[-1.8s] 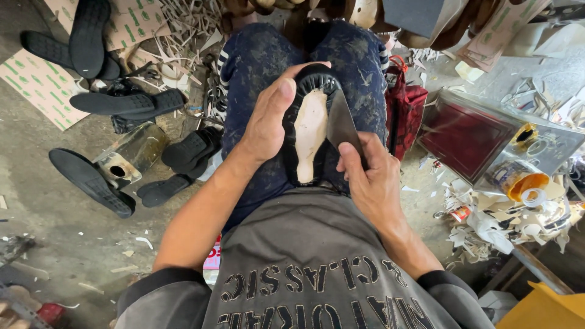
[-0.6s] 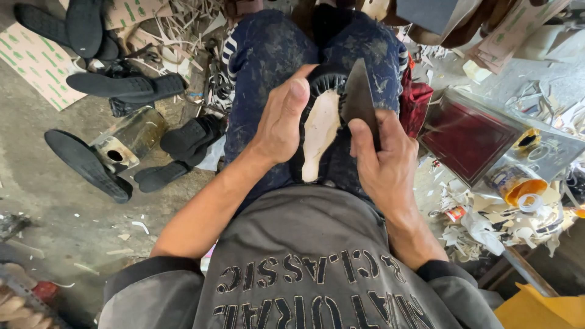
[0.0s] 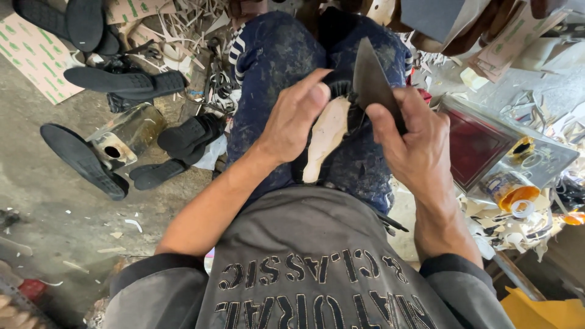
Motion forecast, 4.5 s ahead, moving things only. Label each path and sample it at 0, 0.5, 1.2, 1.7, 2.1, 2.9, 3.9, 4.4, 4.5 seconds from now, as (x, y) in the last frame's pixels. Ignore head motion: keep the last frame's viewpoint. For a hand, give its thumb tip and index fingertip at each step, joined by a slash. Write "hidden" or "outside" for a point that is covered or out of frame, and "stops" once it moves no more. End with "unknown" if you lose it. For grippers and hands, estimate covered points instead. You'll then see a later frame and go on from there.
black shoe on a last: (327, 130) (322, 131) (330, 129) (335, 137) (326, 132) (332, 153) (324, 137) (327, 137) (329, 140)
wide-bladed knife: (377, 87) (380, 108) (388, 98) (364, 92) (391, 108) (370, 127) (378, 152) (377, 122) (373, 126)
left hand: (313, 86)/(340, 80) (338, 99)/(348, 87) (296, 91)/(348, 80) (297, 89)/(354, 88) (281, 85)/(351, 79) (339, 113)/(344, 102) (311, 103)/(311, 69) (349, 105)/(346, 98) (344, 109)/(341, 98)
right hand: (371, 108)/(378, 118) (381, 123)/(390, 112) (392, 112)/(408, 99) (379, 101)/(393, 89) (401, 119)/(418, 110) (371, 142)/(372, 143) (378, 165)/(384, 162) (376, 136)/(385, 132) (373, 139)/(382, 135)

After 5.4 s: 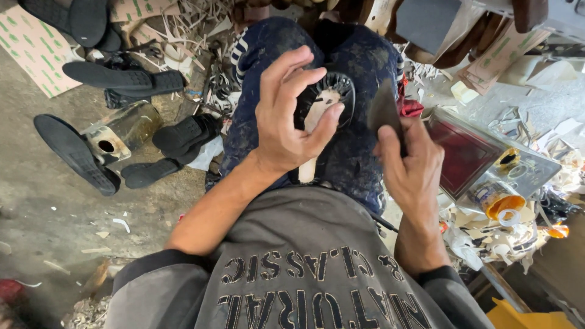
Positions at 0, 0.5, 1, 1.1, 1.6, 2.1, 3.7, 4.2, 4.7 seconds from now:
black shoe on a last: (318, 126) (325, 125) (327, 120) (329, 125) (328, 127) (329, 138) (313, 135) (312, 144) (316, 130)
wide-bladed knife: (387, 119) (368, 77) (368, 87) (354, 73) (446, 74) outside hidden hidden hidden
cobbler's hammer: (530, 15) (530, 15) (530, 15) (530, 15) (530, 15) (530, 15) (436, 145) (532, 164) (479, 151)
left hand: (333, 104)/(320, 77) (338, 92)/(335, 83) (342, 92)/(338, 83) (342, 93)/(338, 83) (312, 93)/(293, 41) (338, 122)/(336, 64) (364, 141)/(333, 94) stops
right hand: (384, 131)/(385, 136) (368, 89)/(382, 97) (367, 101)/(386, 97) (356, 85)/(376, 80) (454, 86)/(452, 79) outside (477, 158)/(488, 162) (457, 147)/(452, 130) (447, 154)/(433, 160)

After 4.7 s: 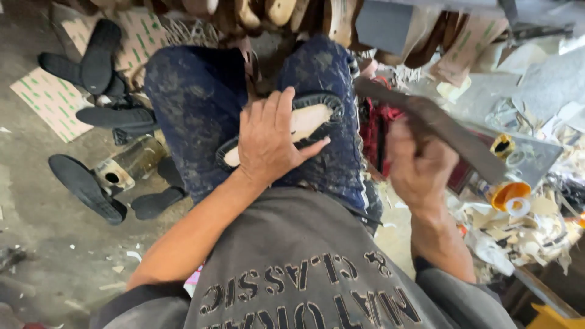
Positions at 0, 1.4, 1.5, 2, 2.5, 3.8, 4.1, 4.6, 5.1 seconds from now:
black shoe on a last: (282, 130) (295, 150) (295, 146) (292, 151) (289, 148) (291, 143) (291, 178) (281, 202) (271, 200)
cobbler's hammer: (425, 123) (431, 138) (424, 135) (404, 182) (384, 181) (403, 115) (416, 122) (409, 270) (365, 232)
left hand: (332, 138)/(291, 94) (334, 153)/(322, 119) (337, 154)/(329, 116) (344, 144)/(328, 121) (342, 142)/(325, 118) (337, 139)/(324, 122) (317, 191)/(315, 159) (309, 215)/(303, 187) (296, 209)/(291, 182)
right hand: (402, 133)/(393, 142) (416, 135)/(411, 136) (405, 139)/(396, 147) (391, 174)/(400, 158) (375, 168)/(384, 159) (390, 122)/(390, 140) (401, 125)/(396, 152) (393, 245)/(399, 228) (358, 220)/(362, 206)

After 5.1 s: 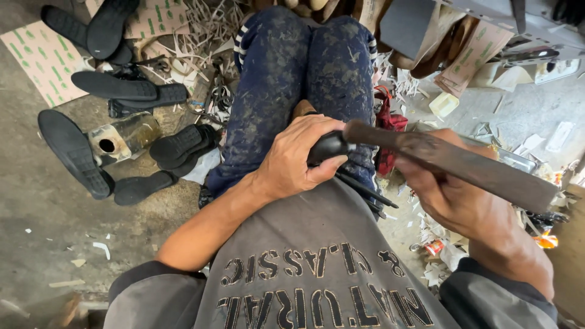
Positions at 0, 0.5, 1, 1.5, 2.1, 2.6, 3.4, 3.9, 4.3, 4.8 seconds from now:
black shoe on a last: (322, 142) (313, 145) (296, 150) (285, 144) (272, 142) (265, 141) (301, 140) (317, 126) (316, 127) (263, 81)
cobbler's hammer: (434, 157) (422, 135) (389, 167) (408, 157) (353, 153) (382, 149) (406, 121) (416, 128) (380, 115) outside
left hand: (344, 154)/(344, 126) (330, 158)/(330, 128) (318, 161)/(317, 131) (298, 157)/(298, 128) (282, 153)/(283, 129) (269, 155)/(272, 131) (317, 152)/(314, 126) (342, 139)/(338, 113) (346, 133)/(343, 109) (188, 38)/(218, 35)
right hand: (409, 164)/(412, 153) (397, 148)/(395, 135) (376, 176)/(375, 158) (374, 165)/(375, 151) (343, 163)/(344, 148) (353, 154)/(348, 170) (385, 144)/(380, 128) (394, 151)/(398, 132) (380, 135)/(394, 122) outside

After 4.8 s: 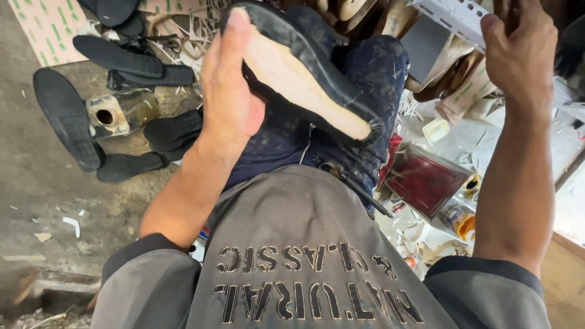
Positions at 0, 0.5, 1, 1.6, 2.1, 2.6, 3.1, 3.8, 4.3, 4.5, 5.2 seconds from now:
black shoe on a last: (302, 78) (328, 96) (326, 119) (342, 115) (337, 113) (341, 108) (341, 105) (340, 112) (343, 118) stops
wide-bladed knife: hidden hidden (524, 10) (455, 71) (367, 102) (373, 92) (377, 84) (374, 88) (369, 65) (367, 64) (466, 51)
cobbler's hammer: (507, 14) outside (498, 21) stops
left hand: (244, 24)/(266, 27) (259, 90)/(264, 62) (306, 154)/(292, 105) (345, 147)/(316, 101) (348, 144)/(318, 108) (352, 142)/(321, 108) (352, 144)/(322, 109) (347, 147)/(320, 112) (339, 152)/(321, 114) stops
right hand: (494, 21)/(501, 20) outside (518, 14)/outside (453, 85)/(445, 86) (372, 109)/(364, 118) (374, 98)/(368, 120) (374, 92)/(376, 112) (372, 97)/(384, 100) (373, 76)/(386, 77) (376, 80)/(389, 80) (470, 61)/(468, 67)

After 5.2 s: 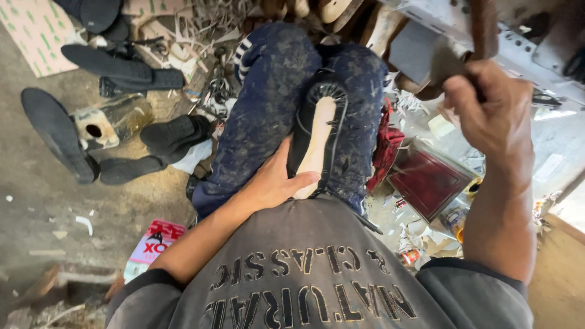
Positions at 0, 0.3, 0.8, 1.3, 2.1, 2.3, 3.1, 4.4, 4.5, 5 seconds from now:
black shoe on a last: (319, 135) (319, 140) (320, 134) (306, 134) (301, 133) (298, 134) (299, 129) (297, 119) (299, 122) (296, 180)
wide-bladed knife: (452, 69) (561, 21) hidden hidden hidden hidden hidden hidden hidden hidden
cobbler's hammer: (484, 29) (484, 29) (488, 12) (481, 156) (409, 154) (515, 161) (467, 158) (416, 145) (468, 122) outside
left hand: (315, 174)/(298, 132) (317, 173)/(304, 123) (336, 160)/(323, 107) (330, 146)/(318, 97) (329, 148)/(313, 97) (356, 142)/(363, 106) (362, 132)/(369, 120) (331, 138)/(324, 83) (330, 140)/(326, 84) (328, 194)/(344, 189)
right hand: (456, 80)/(455, 85) (546, 34)/(576, 3) outside (418, 139)/(407, 153) (390, 139)/(395, 153) (472, 148)/(462, 146) (438, 154)/(429, 156) (403, 139)/(407, 131) (428, 114)/(435, 118) (463, 20)/outside

